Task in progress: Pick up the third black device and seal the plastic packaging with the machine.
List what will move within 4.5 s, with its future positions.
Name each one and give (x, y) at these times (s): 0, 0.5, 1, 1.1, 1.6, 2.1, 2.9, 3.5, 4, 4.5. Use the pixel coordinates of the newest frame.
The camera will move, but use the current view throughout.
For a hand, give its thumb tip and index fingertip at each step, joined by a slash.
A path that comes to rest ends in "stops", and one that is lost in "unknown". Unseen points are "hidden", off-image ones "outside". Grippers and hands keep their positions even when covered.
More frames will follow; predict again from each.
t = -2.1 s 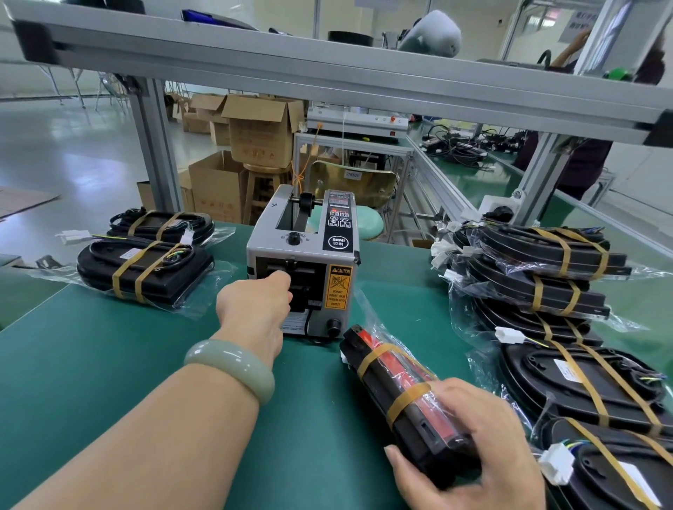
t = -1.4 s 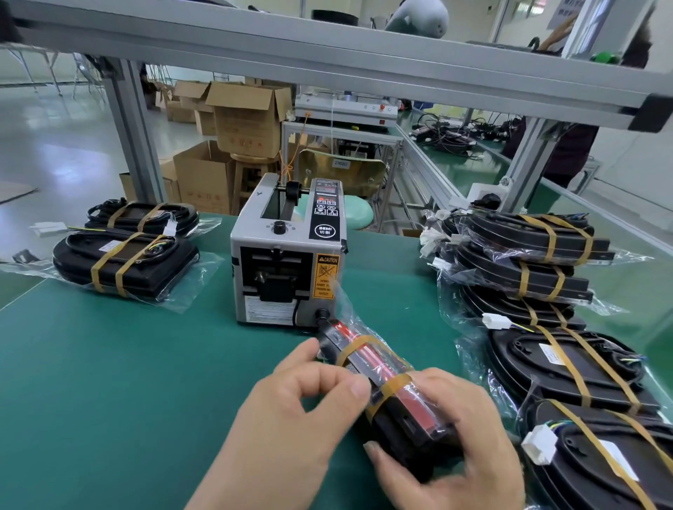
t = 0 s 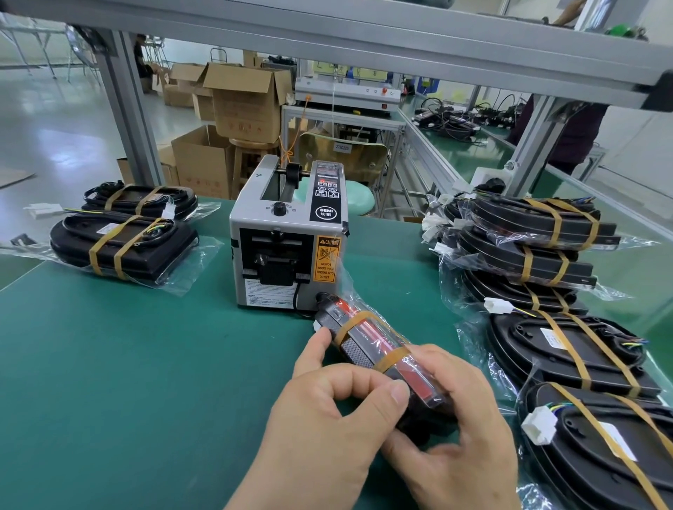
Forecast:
black and red tail light in plastic bag: (384, 363) (383, 364) (384, 364) (384, 363) (385, 363) (388, 360) (422, 363) (429, 361) (434, 343) (307, 306)
left hand: (406, 391)/(410, 402) (413, 387)/(410, 405) (418, 410)/(409, 392) (417, 412)/(400, 379) (399, 383)/(365, 362) (441, 403)/(369, 348) (378, 340)/(355, 310) (290, 266)/(320, 264) (229, 283)/(243, 250) (268, 323)/(283, 288)
right hand: (376, 403)/(404, 350) (375, 403)/(412, 347) (378, 409)/(412, 349) (379, 407)/(411, 349) (370, 406)/(412, 345) (377, 409)/(412, 342) (417, 401)/(458, 338) (490, 390)/(489, 325) (478, 361)/(441, 317) (393, 364)/(365, 331)

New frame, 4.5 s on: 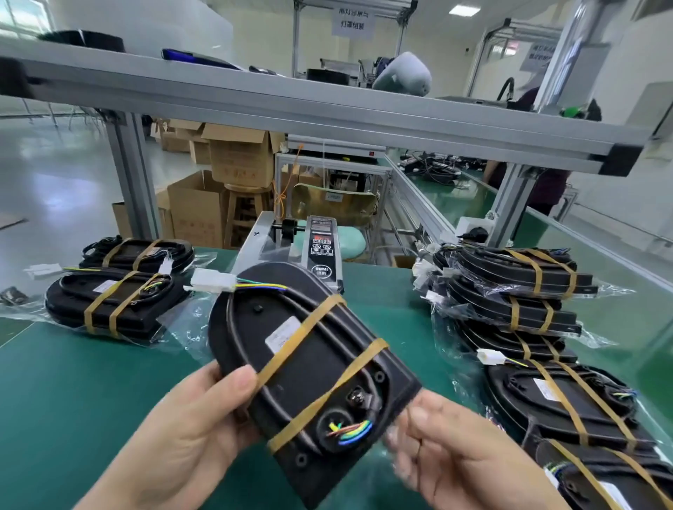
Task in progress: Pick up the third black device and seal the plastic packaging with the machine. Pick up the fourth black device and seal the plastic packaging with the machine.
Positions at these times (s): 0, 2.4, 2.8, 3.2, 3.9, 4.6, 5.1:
black and red tail light in plastic bag: (307, 373) (134, 355) stops
black and red tail light in plastic bag: (615, 486) (615, 486) (543, 458) (475, 432) (368, 391) (369, 392) (356, 387)

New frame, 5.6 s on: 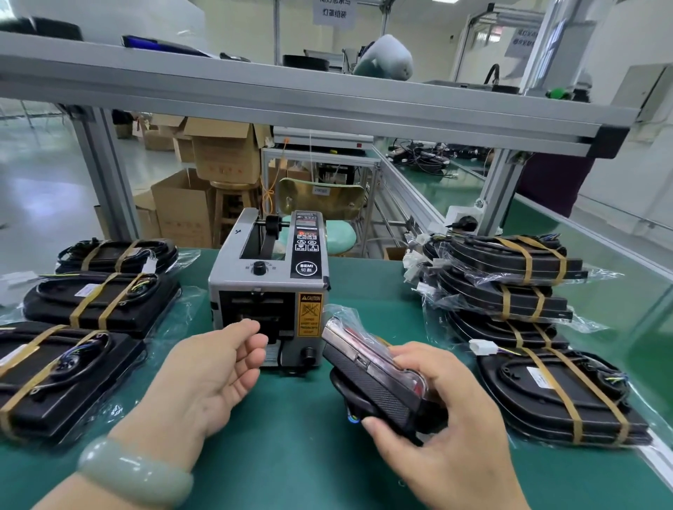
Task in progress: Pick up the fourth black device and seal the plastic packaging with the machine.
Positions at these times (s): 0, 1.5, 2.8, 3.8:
left hand: (256, 319)/(261, 324) (253, 306)/(255, 311) (330, 357)/(346, 367) (354, 368)/(362, 391)
right hand: (369, 417)/(392, 351) (367, 424)/(391, 362) (370, 430)/(395, 366) (362, 431)/(391, 365)

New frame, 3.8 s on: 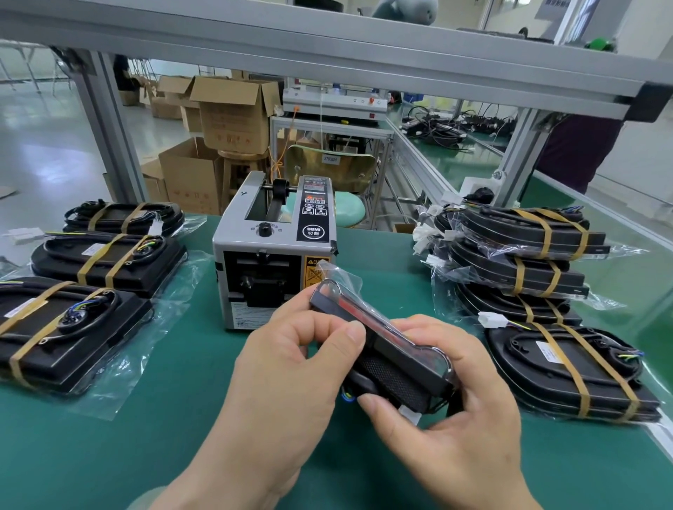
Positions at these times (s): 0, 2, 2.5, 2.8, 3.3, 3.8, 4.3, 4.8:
black and red tail light in plastic bag: (384, 352) (385, 357) (375, 363) (370, 367) (360, 381) (347, 386) stops
left hand: (360, 329)/(367, 352) (362, 388)/(405, 300) unknown
right hand: (366, 391)/(399, 328) (360, 404)/(393, 317) unknown

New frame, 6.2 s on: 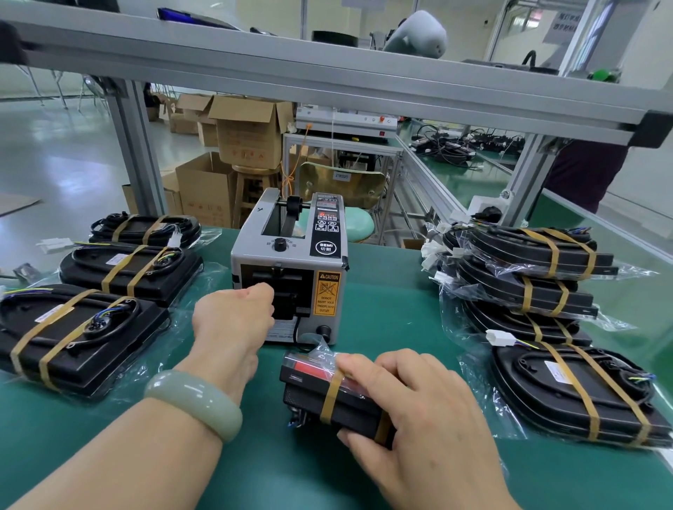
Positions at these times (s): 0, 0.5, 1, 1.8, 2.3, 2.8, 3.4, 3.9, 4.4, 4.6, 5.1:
black and red tail light in plastic bag: (352, 396) (351, 396) (355, 390) (357, 388) (356, 388) (355, 389) (356, 385) (374, 387) (350, 385) (359, 378) (373, 376)
left hand: (262, 296)/(262, 295) (265, 286)/(270, 290) (276, 300)/(281, 324) (300, 357)/(309, 353) (299, 351)/(307, 348) (301, 355)/(304, 371) (316, 352)/(330, 327) (305, 329)/(330, 331) (280, 332)/(312, 328) (267, 310)/(288, 321) (271, 281)/(276, 289)
right hand: (340, 450)/(334, 364) (337, 453)/(332, 367) (343, 446)/(341, 359) (347, 447)/(347, 362) (347, 445)/(347, 361) (346, 444)/(346, 362) (346, 438)/(351, 348) (392, 463)/(403, 344) (355, 453)/(349, 350) (365, 435)/(361, 345) (377, 443)/(377, 358)

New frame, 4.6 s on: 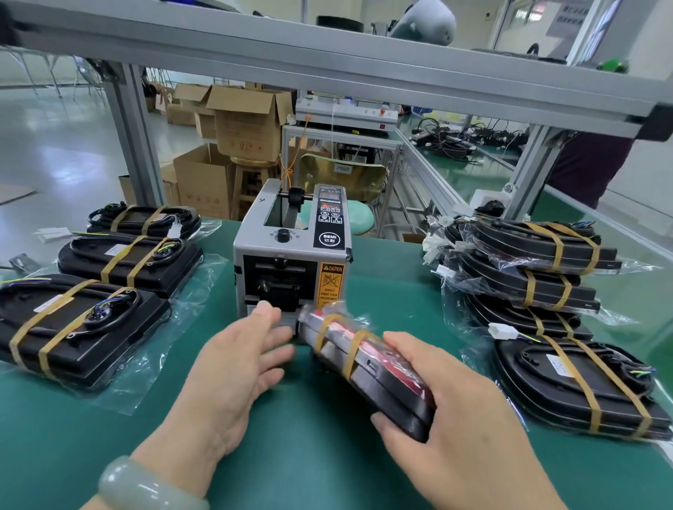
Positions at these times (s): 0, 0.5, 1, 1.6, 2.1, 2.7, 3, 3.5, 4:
black and red tail light in plastic bag: (365, 370) (378, 368) (378, 370) (382, 368) (388, 365) (384, 370) stops
left hand: (270, 302)/(292, 313) (274, 273)/(279, 281) (269, 275)/(275, 280) (340, 334)/(337, 353) (376, 357)/(390, 369) (379, 356)/(397, 370) (381, 358)/(390, 378) (385, 367)/(368, 363) (369, 357)/(355, 348)
right hand: (371, 427)/(367, 337) (381, 435)/(382, 350) (381, 437)/(384, 351) (381, 437)/(390, 352) (382, 425)/(392, 341) (380, 428)/(385, 346) (378, 423)/(385, 347) (375, 419)/(386, 347) (379, 422)/(380, 349)

